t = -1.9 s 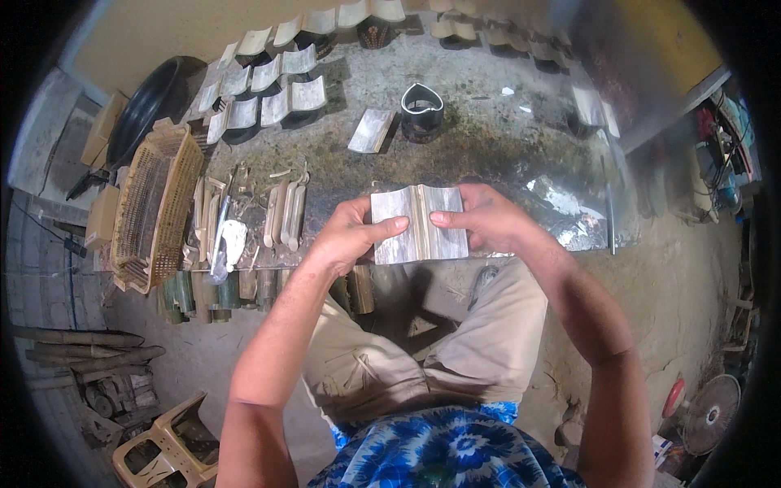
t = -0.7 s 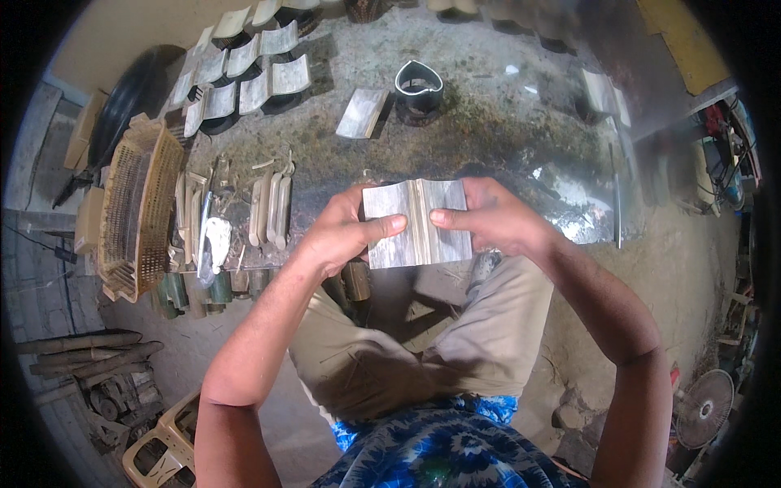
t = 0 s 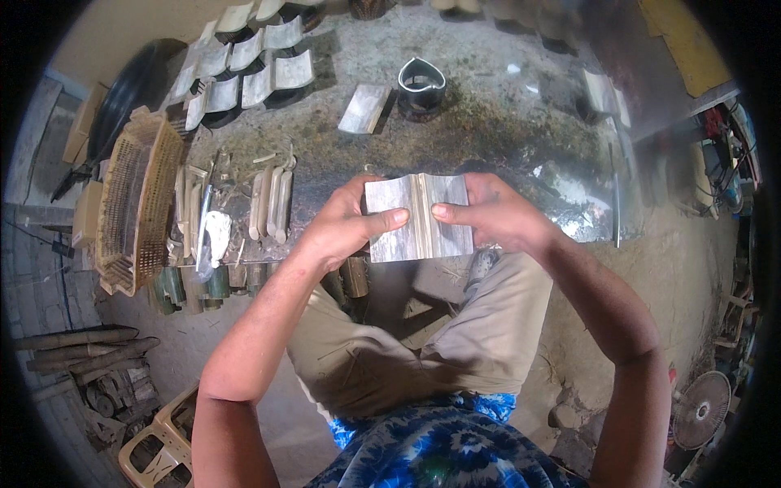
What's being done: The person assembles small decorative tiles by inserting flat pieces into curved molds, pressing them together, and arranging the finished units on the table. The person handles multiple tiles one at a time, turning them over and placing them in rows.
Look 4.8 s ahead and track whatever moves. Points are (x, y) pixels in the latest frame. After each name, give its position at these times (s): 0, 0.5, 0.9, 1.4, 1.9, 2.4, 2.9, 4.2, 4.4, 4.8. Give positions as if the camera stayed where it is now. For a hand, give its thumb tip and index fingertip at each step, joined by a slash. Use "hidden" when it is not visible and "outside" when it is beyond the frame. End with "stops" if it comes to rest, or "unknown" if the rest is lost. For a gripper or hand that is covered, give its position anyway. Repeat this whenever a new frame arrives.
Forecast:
miniature bamboo house with curved roof: (420, 217) (421, 223) (430, 225) (513, 184) (519, 168) (490, 160) (474, 174) (505, 168) (508, 169) (529, 165)
left hand: (409, 214)/(392, 186) (362, 198)/(341, 178) (389, 225)/(393, 211) (469, 199)/(466, 177) (486, 185)/(472, 155) (489, 187)/(451, 134) (441, 174)/(458, 156) (453, 168)/(459, 136) (453, 170)/(462, 136) (478, 181)/(458, 139)
right hand: (435, 208)/(428, 197) (472, 182)/(475, 167) (422, 239)/(424, 211) (515, 167)/(478, 169) (527, 151)/(481, 149) (500, 187)/(497, 153) (486, 188)/(483, 164) (509, 184)/(495, 164) (515, 183)/(512, 159) (493, 177)/(500, 150)

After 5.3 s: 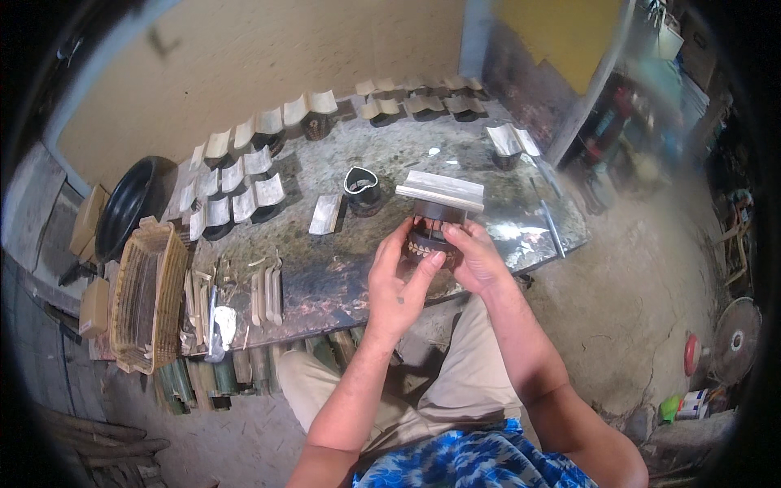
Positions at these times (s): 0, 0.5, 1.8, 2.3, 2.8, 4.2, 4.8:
miniature bamboo house with curved roof: (436, 217) (445, 205) (464, 148) stops
dark bamboo cylinder base with white rim: (362, 190) (362, 190) (362, 190) (365, 188) (383, 228) (380, 248) (369, 276)
curved pale bamboo roof tile: (326, 213) (326, 213) (326, 213) (325, 211) (320, 228) (331, 331) (325, 327)
left hand: (437, 256)/(408, 222) (424, 258)/(399, 232) (386, 290)/(375, 279) (326, 221)/(306, 222) (317, 236)/(305, 238) (335, 335)/(323, 316) (333, 325)/(320, 309)
right hand: (444, 229)/(431, 215) (442, 223)/(446, 202) (453, 177)/(473, 165) (359, 212)/(375, 176) (368, 251)/(382, 215) (400, 269)/(400, 221) (389, 297)/(378, 254)

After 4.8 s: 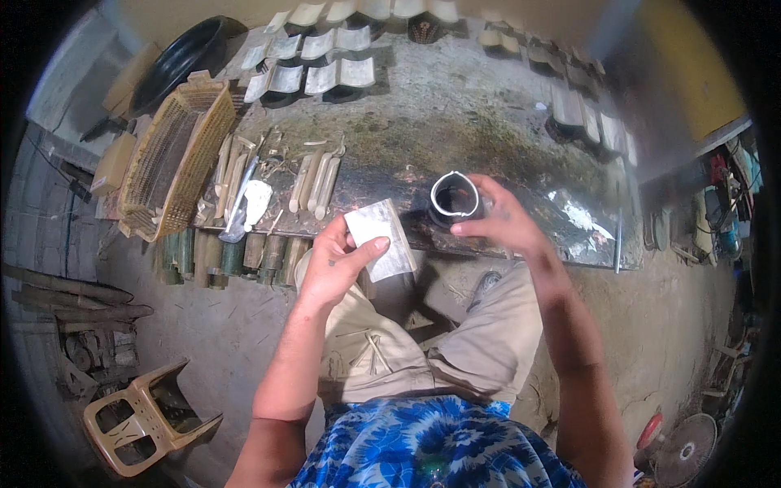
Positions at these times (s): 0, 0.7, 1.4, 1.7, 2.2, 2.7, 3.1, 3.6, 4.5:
curved pale bamboo roof tile: (381, 240) (425, 210) stops
curved pale bamboo roof tile: hidden hidden hidden hidden hidden (543, 232) (501, 220) (471, 216) (470, 217)
left hand: (387, 241)/(377, 217) (425, 218)/(422, 195) (426, 217)/(422, 201) (427, 216)/(422, 201) (428, 217)/(422, 203) (430, 209)/(426, 198) stops
right hand: (456, 232)/(458, 181) (450, 249)/(453, 199) (450, 252)/(452, 203) (450, 251)/(453, 205) (447, 248)/(454, 204) (554, 207)/(545, 198) (501, 208)/(493, 198) (464, 211)/(460, 196) (464, 213)/(455, 200)

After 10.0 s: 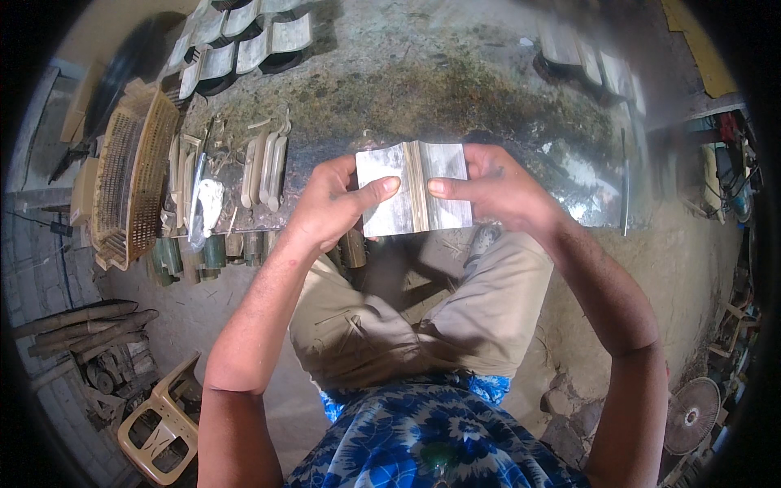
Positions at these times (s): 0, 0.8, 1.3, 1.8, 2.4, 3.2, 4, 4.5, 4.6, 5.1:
left hand: (398, 180)/(388, 171) (395, 180)/(387, 172) (396, 180)/(388, 173) (401, 188)/(392, 169) (400, 186)/(390, 165) (401, 189)/(396, 171) (403, 185)/(398, 171) (404, 187)/(399, 170) (403, 188)/(399, 169) (361, 153)/(348, 143)
right hand: (434, 184)/(428, 167) (433, 185)/(427, 167) (434, 185)/(428, 167) (434, 178)/(424, 162) (431, 181)/(424, 166) (430, 181)/(421, 165) (430, 182)/(423, 169) (429, 184)/(422, 170) (430, 183)/(421, 169) (464, 155)/(468, 142)

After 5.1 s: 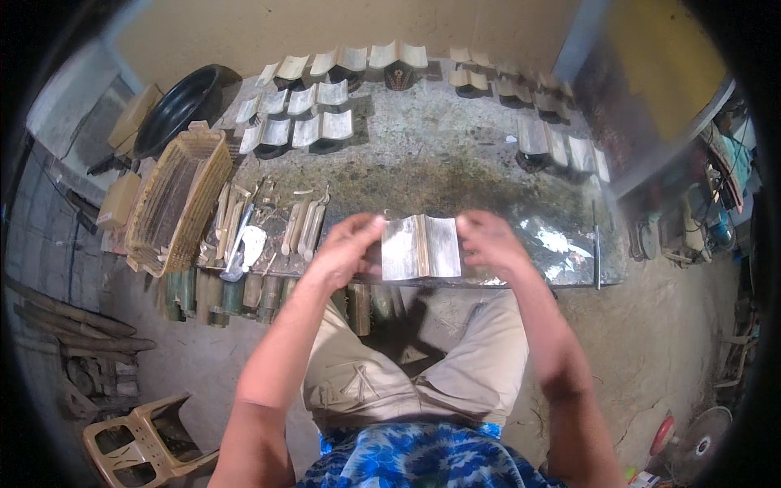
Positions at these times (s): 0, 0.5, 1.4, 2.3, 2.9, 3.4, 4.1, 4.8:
dark bamboo cylinder base with white rim: hidden hidden (456, 182) (473, 200) (466, 199) (463, 190) (461, 182) (453, 188)
curved pale bamboo roof tile: (402, 248) (409, 231) (468, 134) (458, 148) (468, 146) (446, 136) (443, 130) (413, 123)
curved pale bamboo roof tile: (441, 246) (449, 215) hidden (521, 157) (478, 135) (511, 145) (505, 143) (487, 144)
left hand: (383, 224)/(372, 218) (407, 251)/(411, 236) (444, 198)/(439, 178) (460, 224)/(458, 197) (476, 253)/(447, 177) (457, 225)/(432, 167) (458, 228)/(431, 166) (449, 212)/(430, 165)
right hand: (457, 229)/(462, 222) (426, 255)/(433, 226) (491, 159)/(448, 167) (514, 180)/(438, 171) (515, 182)/(447, 175) (483, 174)/(469, 149) (478, 169)/(472, 155) (490, 177)/(479, 151)

